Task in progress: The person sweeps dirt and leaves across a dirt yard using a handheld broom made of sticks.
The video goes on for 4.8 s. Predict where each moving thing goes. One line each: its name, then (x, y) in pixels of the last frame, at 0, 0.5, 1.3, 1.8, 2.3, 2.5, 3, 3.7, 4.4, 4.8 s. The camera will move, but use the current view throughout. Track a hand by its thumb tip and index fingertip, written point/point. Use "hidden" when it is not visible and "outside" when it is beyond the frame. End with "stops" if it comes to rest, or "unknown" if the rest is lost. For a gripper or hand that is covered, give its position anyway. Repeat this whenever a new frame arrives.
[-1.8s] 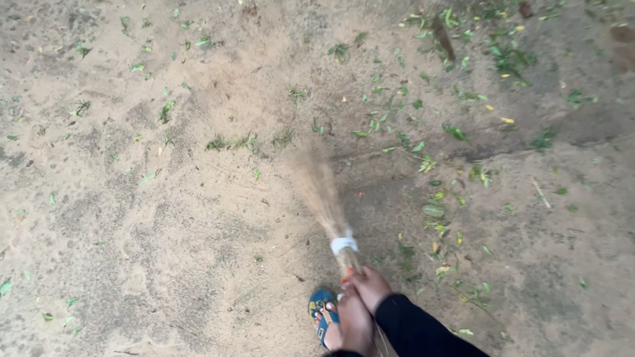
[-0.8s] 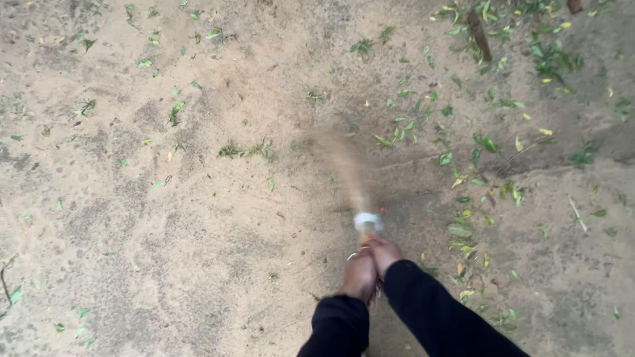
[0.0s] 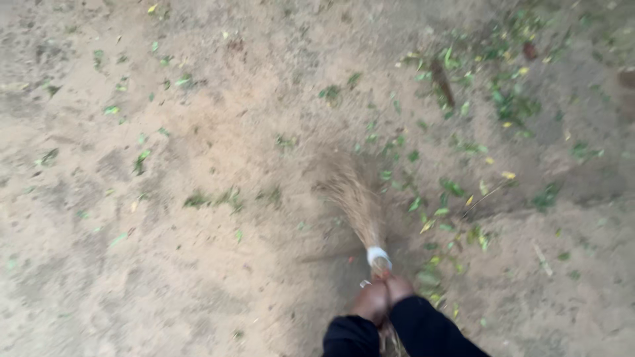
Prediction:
stick broom tied with a white band: (371, 238) (323, 199) (333, 198) (365, 173) (417, 170) (408, 137) (398, 140) (387, 125) (383, 105) (398, 66)
left hand: (380, 274)/(391, 283) (337, 249)/(354, 254) (347, 232)/(362, 237) (370, 215)/(387, 228) (418, 198)/(416, 210) (390, 174)/(401, 188) (401, 162)/(403, 181) (384, 140)/(389, 159) (389, 119)/(398, 136) (394, 83)/(405, 103)
right hand: (378, 267)/(370, 274) (338, 238)/(333, 247) (349, 234)/(344, 237) (376, 214)/(372, 215) (416, 198)/(417, 207) (398, 177)/(398, 177) (403, 167)/(397, 175) (385, 154)/(386, 166) (389, 138)/(384, 142) (392, 105)/(389, 108)

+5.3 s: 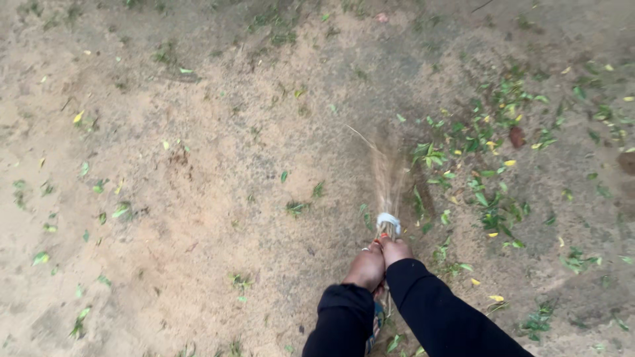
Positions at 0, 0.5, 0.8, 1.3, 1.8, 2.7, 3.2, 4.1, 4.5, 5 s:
stick broom tied with a white band: (388, 208) (339, 191) (406, 181) (338, 142) (315, 116) (353, 87) (399, 51) (400, 18) (422, 20) (421, 1)
left hand: (374, 242)/(384, 269) (348, 218)/(366, 237) (377, 208)/(386, 231) (340, 162)/(353, 182) (318, 147)/(331, 161) (353, 111)/(365, 130) (384, 74)/(385, 93) (407, 13)/(415, 32) (431, 6)/(428, 39) outside/(423, 22)
right hand: (382, 235)/(378, 243) (349, 215)/(347, 222) (391, 207)/(388, 212) (347, 172)/(344, 183) (326, 154)/(322, 160) (358, 119)/(353, 124) (391, 89)/(389, 93) (404, 55)/(399, 59) (426, 55)/(420, 67) (424, 28)/(417, 38)

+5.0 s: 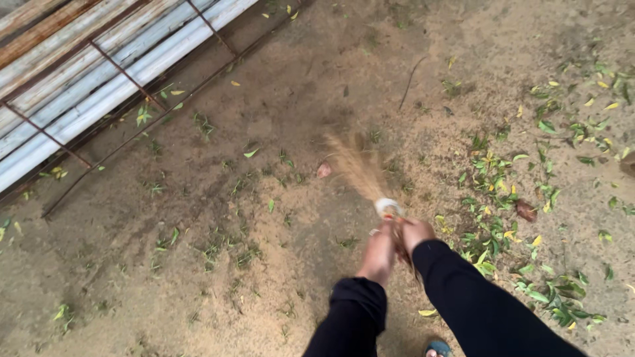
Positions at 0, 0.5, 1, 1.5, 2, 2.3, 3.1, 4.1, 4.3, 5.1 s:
stick broom tied with a white band: (378, 196) (345, 184) (480, 182) (424, 164) (478, 136) (500, 164) (505, 195) (476, 237) (497, 249) (534, 276)
left hand: (388, 219)/(399, 227) (371, 199)/(377, 210) (430, 202)/(438, 215) (449, 172)/(459, 194) (485, 152)/(481, 175) (489, 162)/(485, 183) (499, 187)/(488, 213) (547, 264)/(521, 267) (515, 266)/(504, 277) (536, 297)/(531, 314)
right hand: (399, 221)/(395, 225) (375, 214)/(367, 216) (478, 203)/(465, 218) (429, 203)/(433, 207) (488, 174)/(477, 176) (506, 193)/(491, 198) (497, 225)/(480, 238) (476, 289)/(472, 286) (482, 292)/(481, 291) (503, 302)/(492, 304)

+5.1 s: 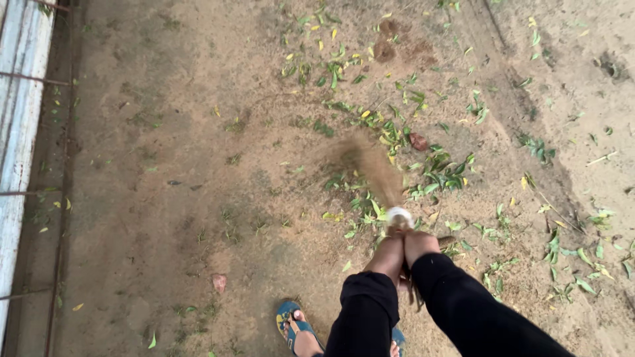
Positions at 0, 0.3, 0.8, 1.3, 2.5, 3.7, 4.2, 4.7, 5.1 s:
stick broom tied with a white band: (393, 204) (379, 209) (397, 222) (345, 227) (298, 219) (301, 137) (324, 116) (277, 134) (307, 75)
left hand: (396, 233)/(410, 241) (391, 242)/(408, 247) (390, 248)/(403, 262) (353, 249)/(365, 264) (309, 242)/(317, 244) (303, 166)/(313, 163) (316, 135)/(321, 139) (298, 142)/(307, 150) (304, 104)/(309, 107)
right hand: (405, 235)/(405, 240) (401, 246)/(397, 248) (399, 253)/(397, 265) (364, 257)/(363, 259) (326, 245)/(324, 249) (316, 170)/(316, 180) (330, 151)/(334, 160) (304, 144)/(307, 160) (319, 109)/(320, 121)

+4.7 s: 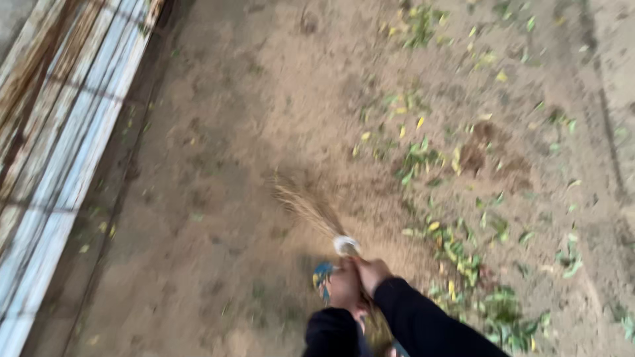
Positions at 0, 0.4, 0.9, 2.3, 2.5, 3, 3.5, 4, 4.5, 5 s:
stick broom tied with a white band: (335, 235) (389, 188) (383, 189) (428, 123) (394, 114) (448, 88) (385, 97) (379, 66) (434, 24) (373, 35)
left hand: (357, 258)/(364, 266) (378, 228)/(381, 224) (376, 214)/(384, 215) (413, 143)/(426, 166) (412, 123)/(412, 138) (443, 101)/(446, 114) (409, 96)/(411, 114) (403, 50)/(397, 75) (419, 25)/(428, 53) (389, 26)/(394, 45)
right hand: (362, 258)/(360, 272) (392, 232)/(388, 240) (385, 223)/(384, 233) (427, 149)/(421, 173) (412, 146)/(404, 158) (452, 123)/(447, 134) (410, 120)/(407, 138) (400, 114)/(402, 114) (436, 59)/(430, 79) (394, 68)/(396, 79)

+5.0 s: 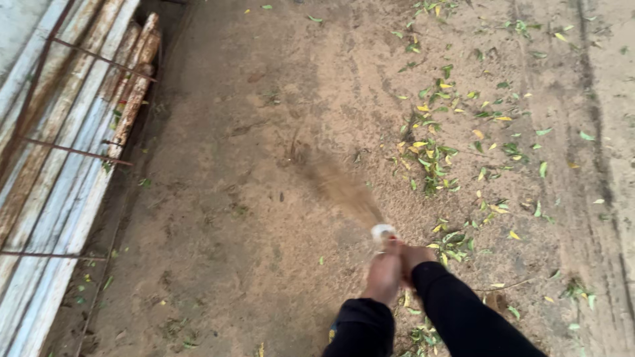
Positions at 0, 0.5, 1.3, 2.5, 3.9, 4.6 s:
stick broom tied with a white band: (374, 221) (390, 189) (387, 158) (418, 9) outside outside
left hand: (395, 246)/(400, 252) (417, 217)/(416, 229) (417, 164)/(417, 177) (436, 13)/(433, 24) (403, 12)/(394, 12) outside
right hand: (397, 254)/(399, 264) (412, 219)/(405, 221) (408, 195)/(408, 199) (426, 36)/(410, 40) (418, 36)/(402, 45) outside/(416, 13)

